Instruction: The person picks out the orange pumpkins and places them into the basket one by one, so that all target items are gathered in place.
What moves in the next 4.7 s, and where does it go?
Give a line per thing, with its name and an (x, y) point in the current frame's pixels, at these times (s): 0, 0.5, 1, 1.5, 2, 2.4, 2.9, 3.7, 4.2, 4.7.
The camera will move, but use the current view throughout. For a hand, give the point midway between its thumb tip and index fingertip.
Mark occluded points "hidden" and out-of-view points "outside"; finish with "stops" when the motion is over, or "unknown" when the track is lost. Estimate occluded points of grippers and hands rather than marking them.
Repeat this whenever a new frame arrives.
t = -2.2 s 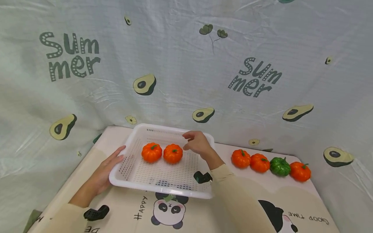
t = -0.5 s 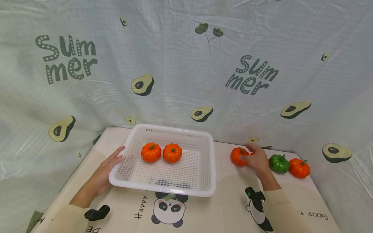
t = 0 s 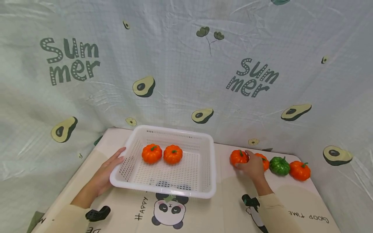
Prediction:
small orange pumpkin: (238, 159) (237, 158) (236, 156) (232, 156) (229, 154) (225, 154) (220, 153) (212, 151) (208, 149) (203, 148)
right hand: (239, 158) (237, 158) (236, 157) (232, 156) (229, 155) (226, 154) (221, 152) (212, 150) (207, 148) (202, 147)

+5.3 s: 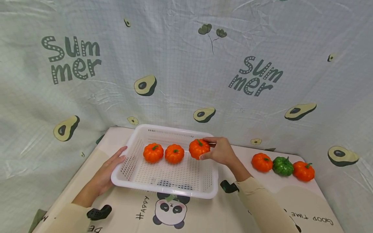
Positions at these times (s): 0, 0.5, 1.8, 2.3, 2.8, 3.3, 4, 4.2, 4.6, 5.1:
small orange pumpkin: (199, 150) (198, 150) (196, 153) (196, 155) stops
right hand: (198, 148) (196, 149) (195, 153) (194, 154) (193, 155) (193, 156) (194, 154) (196, 150) (210, 144) (235, 145)

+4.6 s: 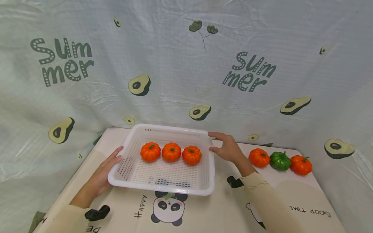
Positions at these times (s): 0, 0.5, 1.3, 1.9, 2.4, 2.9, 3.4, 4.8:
small orange pumpkin: (259, 158) (259, 158) (259, 158) (259, 157) (258, 157) (256, 157) (253, 157) (239, 155)
right hand: (206, 142) (231, 142) (255, 149) (258, 155) (259, 157) (258, 159) (254, 159) (241, 156)

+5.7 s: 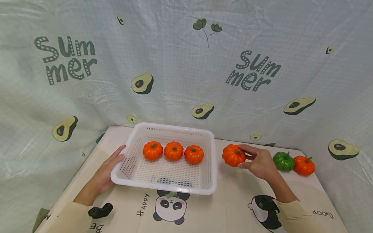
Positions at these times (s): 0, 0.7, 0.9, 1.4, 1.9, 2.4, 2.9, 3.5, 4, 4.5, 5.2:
small orange pumpkin: (234, 155) (225, 156) (222, 156) (216, 157) (207, 157) (195, 158) (185, 160) (178, 162) (172, 163) (168, 165) (165, 168)
right hand: (236, 156) (227, 155) (224, 156) (217, 155) (208, 155) (196, 155) (186, 157) (180, 158) (173, 159) (169, 162) (165, 165)

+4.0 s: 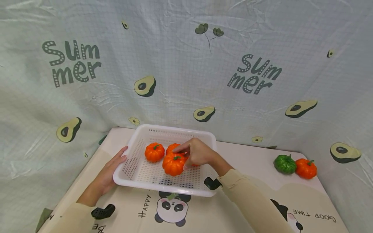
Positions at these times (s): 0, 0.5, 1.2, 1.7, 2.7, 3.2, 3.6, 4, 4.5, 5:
small orange pumpkin: (174, 164) (170, 167) (166, 169) (165, 170) (165, 172) stops
right hand: (175, 161) (171, 163) (167, 166) (166, 167) (164, 170) (165, 164) (176, 151) (194, 144) (215, 142) (243, 141)

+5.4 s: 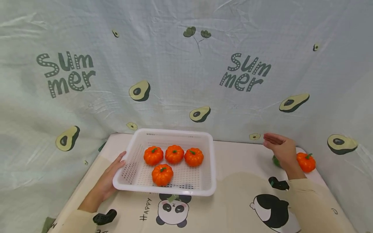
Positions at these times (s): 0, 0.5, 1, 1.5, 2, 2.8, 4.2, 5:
small orange pumpkin: (306, 162) (306, 162) (306, 162) (304, 161) (306, 162) (311, 157) (281, 149) (261, 149)
right hand: (262, 138) (288, 141) (310, 152) (307, 158) (311, 164) (314, 157) (282, 147) (263, 149)

